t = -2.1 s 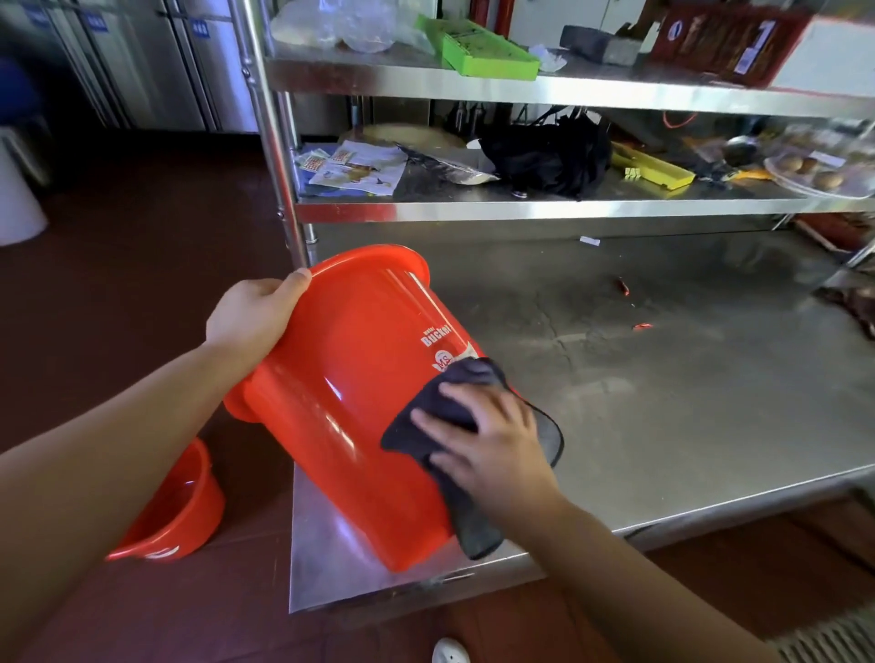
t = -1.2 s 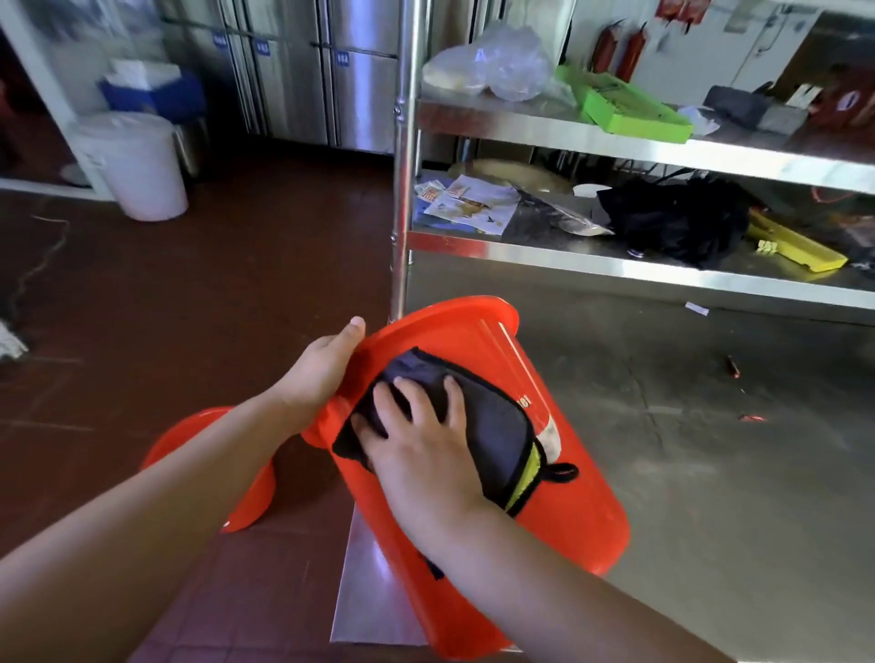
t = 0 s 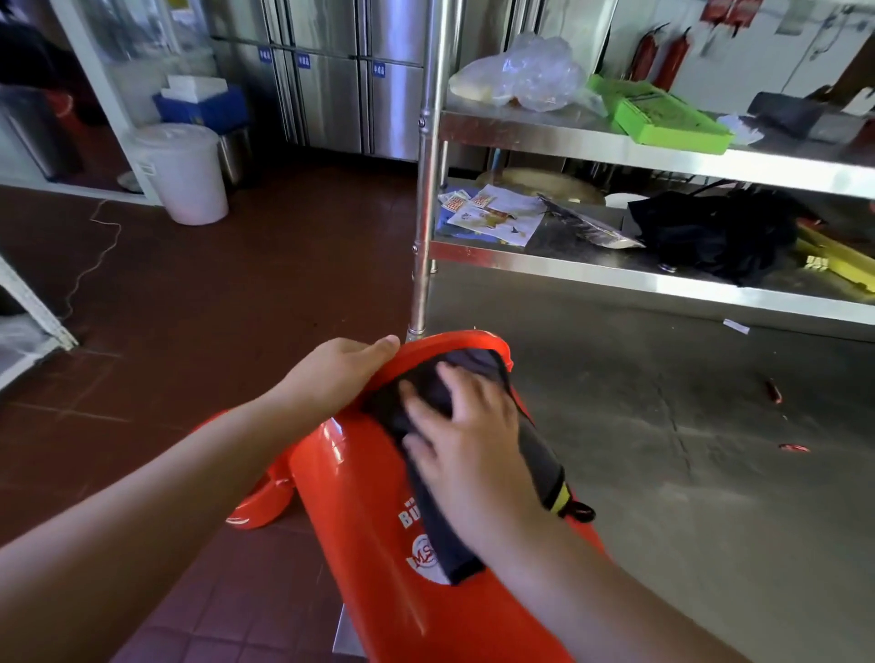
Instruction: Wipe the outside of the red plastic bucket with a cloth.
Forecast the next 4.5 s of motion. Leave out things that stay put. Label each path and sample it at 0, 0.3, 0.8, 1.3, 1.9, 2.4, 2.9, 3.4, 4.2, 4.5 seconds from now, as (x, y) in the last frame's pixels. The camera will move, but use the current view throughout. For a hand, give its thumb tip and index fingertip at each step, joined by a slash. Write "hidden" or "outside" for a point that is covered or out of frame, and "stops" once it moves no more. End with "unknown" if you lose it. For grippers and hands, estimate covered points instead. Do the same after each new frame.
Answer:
red plastic bucket: (424, 513) (427, 510) (441, 519) (456, 501) (442, 511) (473, 475) (495, 461) (483, 494) (490, 515) (469, 494)
dark grey cloth: (465, 451) (447, 449) (505, 440) (520, 542) (561, 513) (520, 594) (603, 531) (597, 536) (518, 454) (586, 565)
left hand: (394, 331)/(383, 382) (375, 340)/(346, 398) (387, 382)/(374, 386) (470, 355)/(439, 367) (418, 372)/(405, 377) (494, 361)/(471, 360) (437, 369)/(428, 388) (429, 372)/(425, 361) (428, 349)/(399, 382) (408, 351)/(392, 388)
right hand: (411, 441)/(408, 389) (411, 426)/(406, 379) (478, 398)/(477, 361) (469, 529)/(458, 478) (545, 456)/(538, 424) (432, 626)/(437, 557) (564, 491)/(567, 434) (562, 491)/(561, 429) (479, 451)/(455, 402) (567, 570)/(533, 515)

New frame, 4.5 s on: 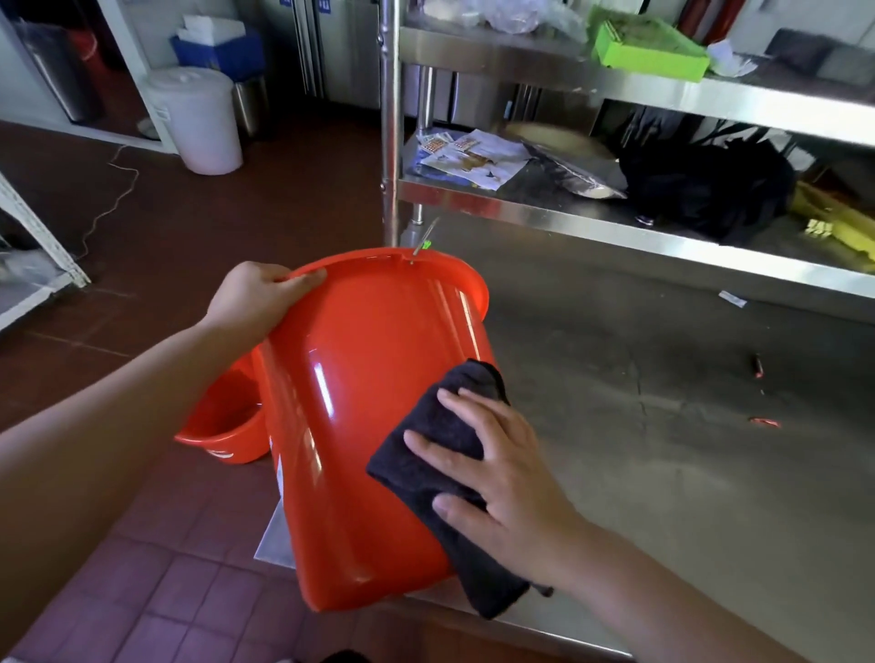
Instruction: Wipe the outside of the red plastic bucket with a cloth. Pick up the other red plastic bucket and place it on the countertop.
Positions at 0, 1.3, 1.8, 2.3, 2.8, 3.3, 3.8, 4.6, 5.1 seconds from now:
red plastic bucket: (376, 417) (341, 414) outside outside (33, 479) (99, 499) (101, 491) (135, 490) (135, 490)
red plastic bucket: (226, 417) (226, 417) (226, 417) (226, 417) (226, 417) (226, 417) (226, 417) (185, 369) (95, 262)
dark grey cloth: (451, 478) (524, 491) (336, 443) (125, 412) (172, 431) (208, 448) (221, 441) (253, 415) (218, 338)
left hand: (322, 269)/(304, 306) (279, 294)/(257, 294) outside outside (22, 528)/(29, 515) (127, 553)/(131, 541) (167, 506)/(162, 499) (187, 434)/(190, 416) (143, 309)/(142, 306)
right hand: (431, 482)/(407, 428) (501, 439)/(484, 421) (304, 409)/(288, 380) (103, 395)/(109, 372) (160, 420)/(166, 406) (199, 437)/(202, 426) (211, 432)/(218, 420) (249, 406)/(255, 393) (215, 330)/(223, 308)

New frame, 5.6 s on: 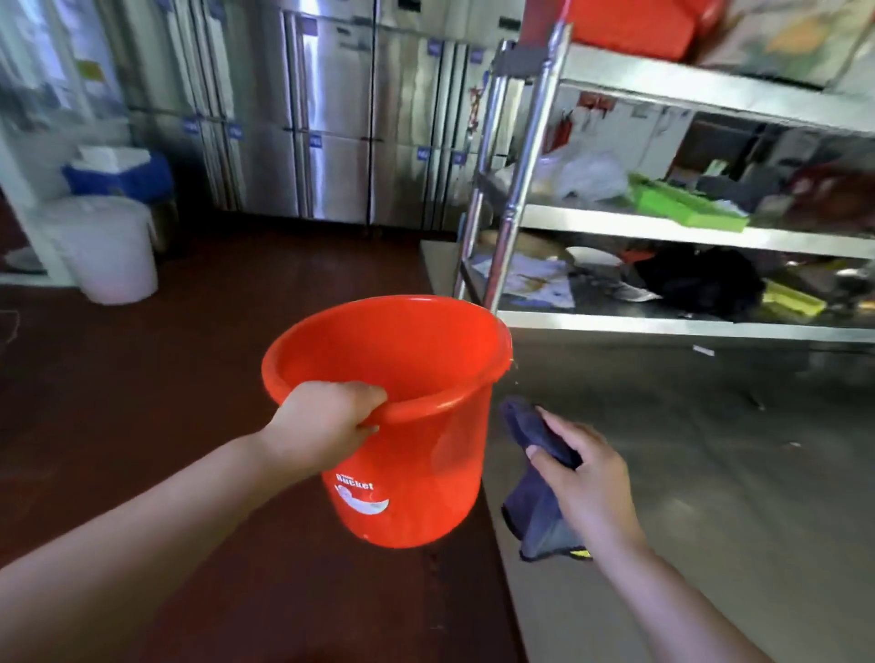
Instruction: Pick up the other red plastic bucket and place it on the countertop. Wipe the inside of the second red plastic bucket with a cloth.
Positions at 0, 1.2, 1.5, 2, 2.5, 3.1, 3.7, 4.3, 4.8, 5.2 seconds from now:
red plastic bucket: (396, 414) (591, 496) (573, 451) (565, 455) (599, 468) (606, 470) (575, 461) (611, 451) (615, 451) (650, 478)
dark grey cloth: (541, 485) outside outside (773, 460) (808, 478) (627, 580) (613, 586) (569, 507) (573, 526) (562, 564)
left hand: (378, 417)/(378, 410) (735, 434)/(743, 402) (686, 508)/(706, 484) (587, 430)/(536, 388) (612, 431)/(624, 400) (578, 471)/(578, 429) (518, 565)/(501, 557) (522, 548)/(515, 549) (530, 587)/(517, 576) (508, 554)/(502, 533)
right hand: (528, 455)/(531, 413) outside (869, 418)/outside (750, 435)/(751, 399) (780, 445)/(777, 410) (605, 567)/(585, 541) (586, 594)/(572, 574) (536, 500)/(528, 469) (538, 514)/(536, 483) (537, 545)/(535, 504)

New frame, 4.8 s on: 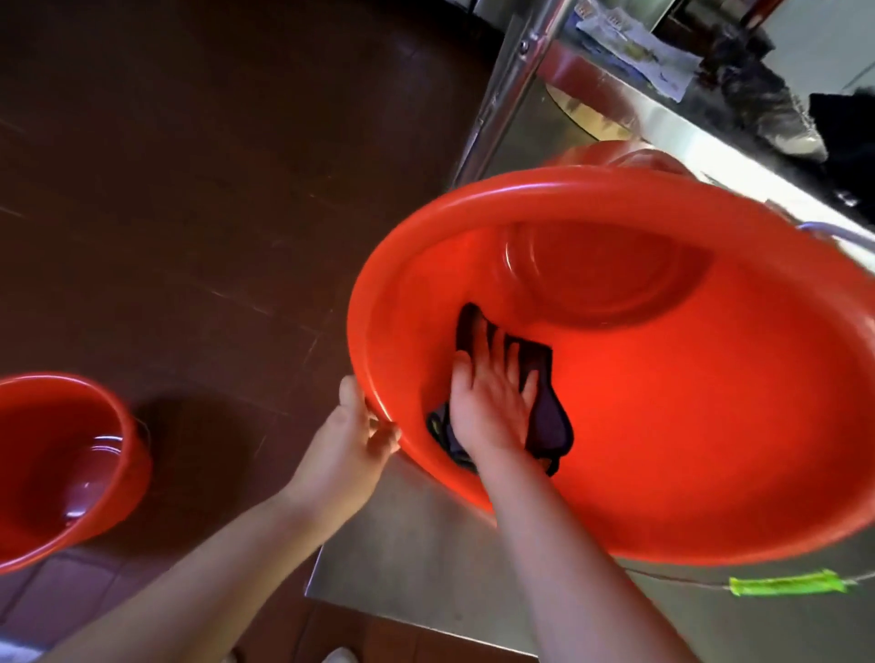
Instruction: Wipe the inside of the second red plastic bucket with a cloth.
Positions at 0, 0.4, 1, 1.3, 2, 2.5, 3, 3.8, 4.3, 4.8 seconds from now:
red plastic bucket: (615, 355) (628, 388) (609, 402) (597, 403) (598, 407) (592, 407) (607, 422) (588, 408) (597, 429) (587, 410)
dark grey cloth: (503, 394) (455, 424) (501, 398) (408, 443) (489, 403) (502, 396) (491, 408) (534, 380) (425, 452) (538, 384)
left hand: (395, 427)/(381, 404) (371, 366)/(371, 330) (372, 395)/(380, 371) (361, 388)/(368, 359) (371, 413)/(381, 395) (363, 349)/(367, 335) (373, 418)/(381, 401) (347, 395)/(353, 359) (354, 385)/(359, 366) (345, 332)/(353, 304)
right hand: (463, 357)/(485, 323) (436, 388)/(463, 339) (479, 363)/(505, 332) (392, 412)/(436, 369) (462, 368)/(494, 337) (476, 369)/(503, 330) (465, 375)/(502, 344) (503, 347)/(533, 317) (394, 427)/(443, 368) (503, 354)/(533, 322)

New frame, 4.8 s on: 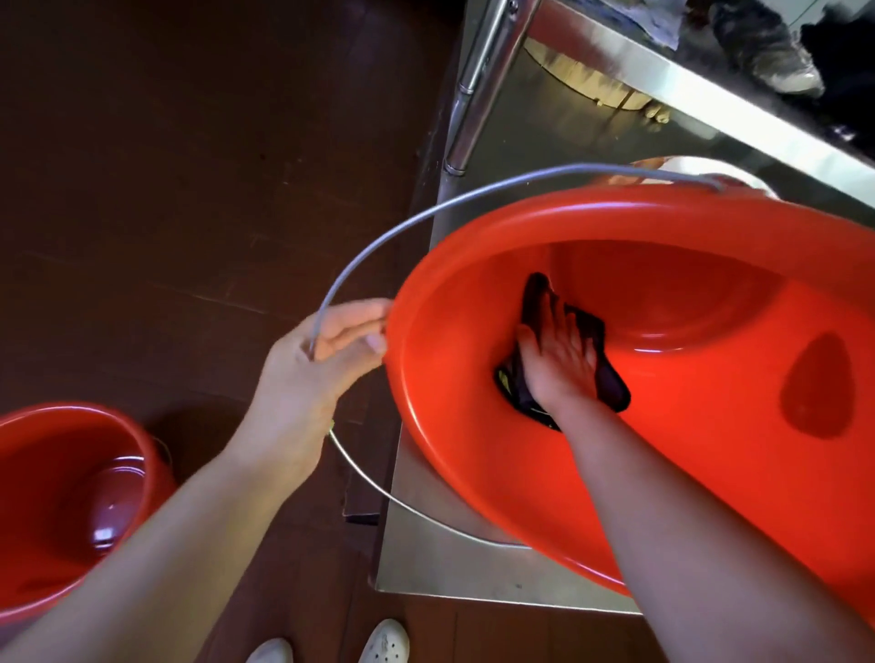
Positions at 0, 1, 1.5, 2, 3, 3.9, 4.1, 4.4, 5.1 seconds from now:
red plastic bucket: (649, 390) (649, 400) (661, 425) (664, 419) (645, 383) (622, 392) (607, 371) (606, 372) (622, 390)
dark grey cloth: (561, 355) (557, 359) (478, 473) (552, 382) (541, 354) (522, 358) (527, 346) (463, 446) (540, 354)
left hand: (396, 340)/(392, 308) (412, 335)/(372, 287) (431, 400)/(405, 369) (447, 398)/(415, 322) (443, 334)/(392, 217) (392, 350)/(379, 343) (398, 418)/(379, 396) (373, 421)/(370, 418) (396, 429)/(395, 403)
right hand: (523, 330)/(549, 295) (521, 338)/(540, 296) (433, 463)/(462, 389) (517, 346)/(533, 315) (500, 333)/(519, 293) (487, 333)/(508, 292) (489, 325)/(508, 287) (415, 420)/(444, 365) (505, 331)/(526, 292)

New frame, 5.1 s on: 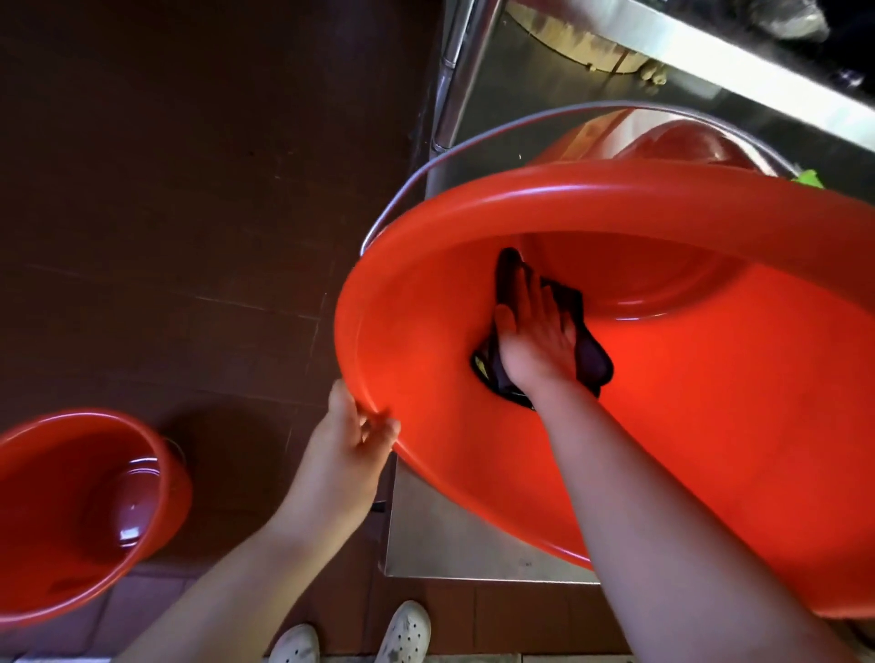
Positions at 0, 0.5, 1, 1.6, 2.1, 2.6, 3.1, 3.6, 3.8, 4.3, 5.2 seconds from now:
red plastic bucket: (622, 362) (628, 368) (629, 370) (623, 336) (643, 365) (641, 331) (611, 328) (637, 375) (644, 370) (654, 390) (664, 378)
dark grey cloth: (540, 332) (469, 416) (539, 339) (513, 385) (540, 359) (503, 375) (519, 340) (511, 363) (547, 341) (480, 457) (505, 428)
left hand: (395, 415)/(391, 390) (377, 401)/(363, 392) (392, 430)/(390, 410) (381, 363)/(376, 360) (411, 434)/(428, 412) (364, 381)/(367, 381) (388, 424)/(389, 396) (373, 384)/(368, 350) (383, 376)/(374, 341) (407, 436)/(408, 399) (398, 425)/(404, 397)
right hand: (503, 310)/(522, 269) (428, 401)/(453, 338) (498, 319)/(518, 278) (464, 369)/(484, 309) (498, 330)/(523, 287) (452, 358)/(471, 297) (471, 315)/(490, 273) (472, 339)/(497, 287) (506, 315)/(526, 270) (435, 442)/(462, 369) (453, 416)/(478, 350)

